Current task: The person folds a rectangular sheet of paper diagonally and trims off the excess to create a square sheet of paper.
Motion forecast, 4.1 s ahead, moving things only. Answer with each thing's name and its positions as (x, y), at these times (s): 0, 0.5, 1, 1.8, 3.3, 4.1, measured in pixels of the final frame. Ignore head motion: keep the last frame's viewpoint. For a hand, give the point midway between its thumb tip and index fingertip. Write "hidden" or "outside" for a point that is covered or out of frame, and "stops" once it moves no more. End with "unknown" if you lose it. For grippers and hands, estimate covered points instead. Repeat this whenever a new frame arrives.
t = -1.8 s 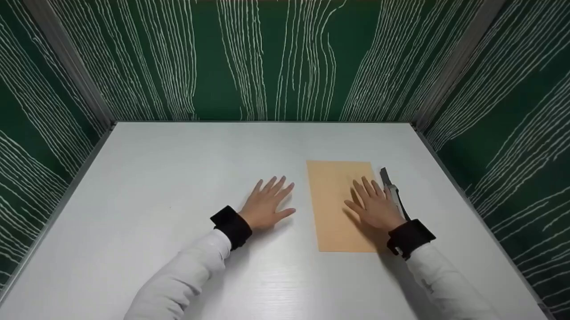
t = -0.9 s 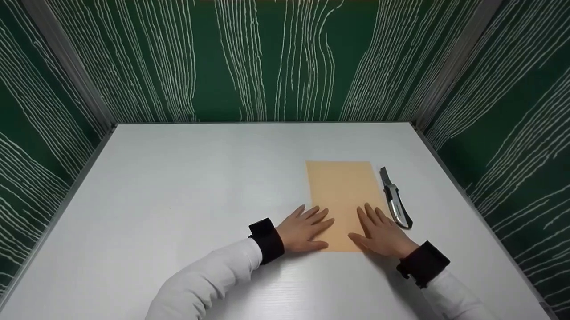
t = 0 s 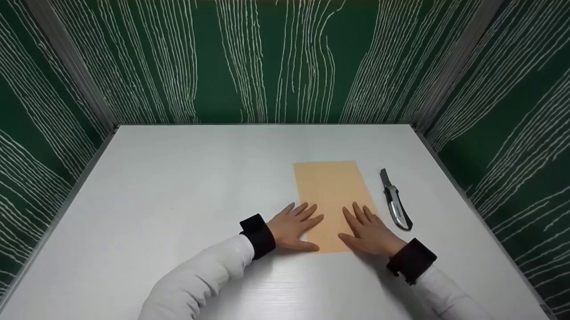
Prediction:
light orange sheet of paper: (334, 204) (315, 202) (295, 202) (289, 201) hidden (289, 199)
left hand: (331, 230) (316, 226) (302, 221) (297, 219) unknown
right hand: (354, 219) (337, 217) (322, 216) (309, 221) unknown

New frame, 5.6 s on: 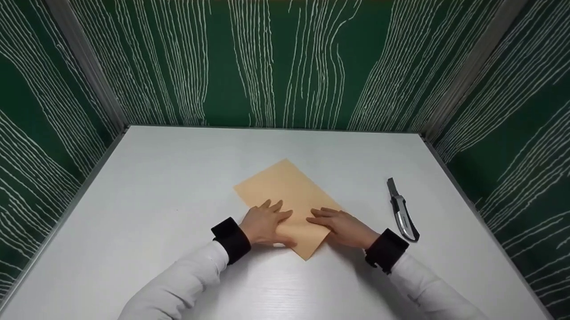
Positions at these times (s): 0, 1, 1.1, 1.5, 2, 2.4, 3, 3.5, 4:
light orange sheet of paper: (295, 205) (292, 199) (291, 198) (289, 197) (289, 194) stops
left hand: (305, 225) (293, 218) (291, 218) (288, 215) (281, 208) (281, 204) (290, 195) (295, 194) (298, 197)
right hand: (330, 223) (340, 223) (341, 222) (345, 221) (349, 210) (350, 209) (342, 207) (340, 200) (337, 199)

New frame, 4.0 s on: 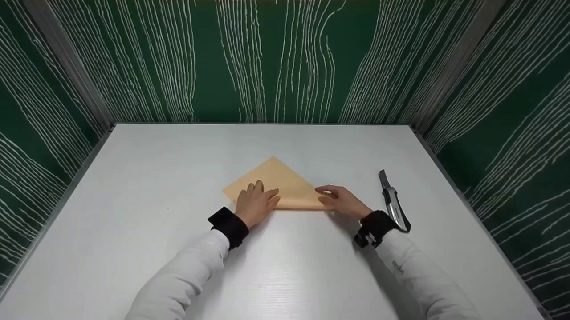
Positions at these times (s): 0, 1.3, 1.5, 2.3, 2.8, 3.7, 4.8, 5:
left hand: (290, 192) (290, 193) (290, 193) (291, 192) (291, 191) (289, 190) (298, 196) (303, 202)
right hand: (329, 193) (300, 202) (300, 202) (300, 200) (294, 196) unknown

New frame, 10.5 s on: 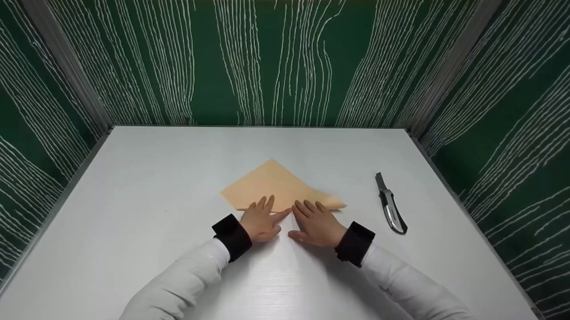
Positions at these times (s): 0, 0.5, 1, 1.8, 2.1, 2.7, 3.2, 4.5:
left hand: (296, 215) (295, 216) (290, 218) (265, 219) (258, 220) (256, 219) (277, 217) unknown
right hand: (303, 218) (303, 219) (302, 221) (303, 221) (303, 221) (303, 221) (302, 220) (319, 222)

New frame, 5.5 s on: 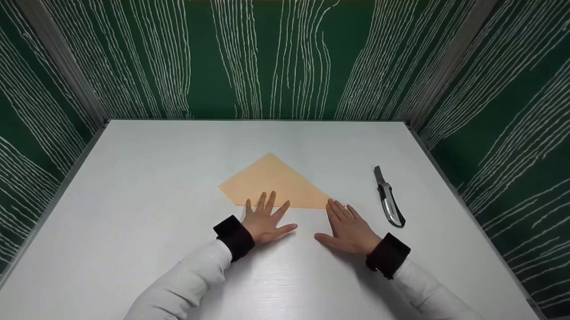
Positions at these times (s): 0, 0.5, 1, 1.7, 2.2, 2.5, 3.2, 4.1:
right hand: (334, 218) (340, 218) (352, 220) (347, 218) (313, 209) (307, 208) (307, 213) (303, 224)

